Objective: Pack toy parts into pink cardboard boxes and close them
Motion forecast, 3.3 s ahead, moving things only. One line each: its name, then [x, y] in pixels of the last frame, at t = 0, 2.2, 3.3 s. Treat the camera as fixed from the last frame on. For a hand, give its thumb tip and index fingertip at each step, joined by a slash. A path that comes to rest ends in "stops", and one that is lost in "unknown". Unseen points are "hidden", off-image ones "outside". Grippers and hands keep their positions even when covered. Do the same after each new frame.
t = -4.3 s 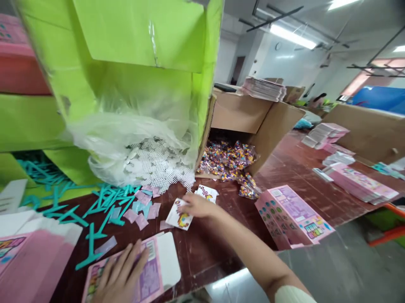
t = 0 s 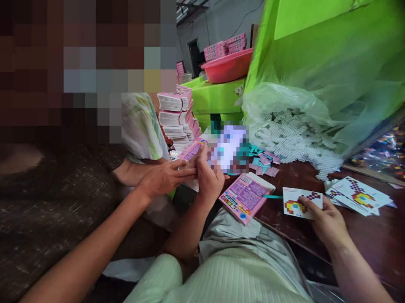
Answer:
pink cardboard box: [246, 197] [246, 197] [261, 185]
printed pattern card: hidden [303, 203] outside
left hand: [181, 177]/[199, 178] [220, 197]/[221, 176] [262, 206]/[253, 175]

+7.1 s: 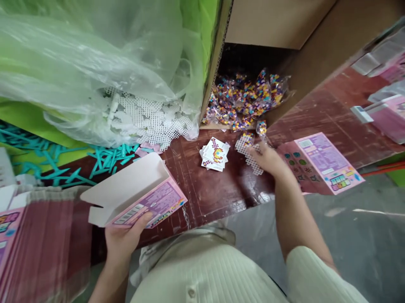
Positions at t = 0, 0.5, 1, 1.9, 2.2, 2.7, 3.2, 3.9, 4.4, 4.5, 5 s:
pink cardboard box: hidden [153, 206] [146, 231] [150, 233] [160, 236] [178, 236] [175, 239] [185, 241] hidden hidden hidden
pink cardboard box: [8, 231] [8, 231] [8, 231] [8, 231] [8, 231] [8, 231] [8, 231] [8, 231] [8, 231] [22, 232] [133, 236]
white mesh pegboard: [249, 154] [245, 145] hidden hidden hidden hidden hidden hidden hidden hidden hidden
bag of colorful beads: [251, 143] [252, 154] hidden hidden hidden hidden hidden hidden hidden hidden hidden
right hand: [248, 147]/[251, 147] [238, 138]/[246, 134] unknown

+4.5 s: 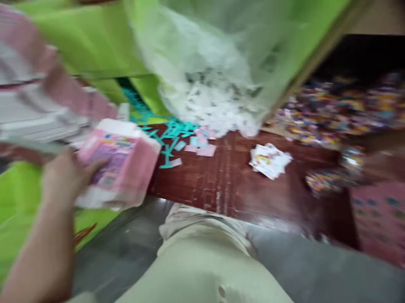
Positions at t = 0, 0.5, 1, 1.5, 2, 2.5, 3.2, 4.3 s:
pink cardboard box: [107, 171] [177, 181] [197, 187] [197, 193] [199, 191] [180, 197] [181, 197] [205, 189]
printed pattern card: [270, 159] [270, 159] [270, 159] [270, 159] [270, 159] [270, 159] [270, 159] [222, 162]
teal plastic tool: [167, 158] [167, 158] [167, 158] [167, 158] [167, 158] [167, 158] [165, 158] [232, 143]

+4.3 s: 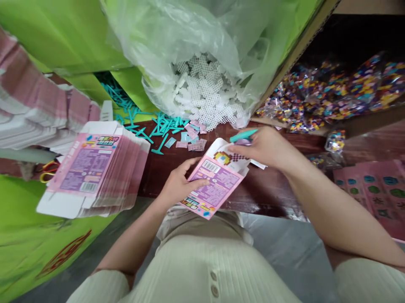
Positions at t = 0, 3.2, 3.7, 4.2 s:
white mesh pegboard with bead bag: hidden [252, 165] [226, 158] [265, 165]
right hand: [226, 148]/[238, 149] [261, 175]/[262, 167] [247, 159]/[241, 156] [265, 172]/[260, 162]

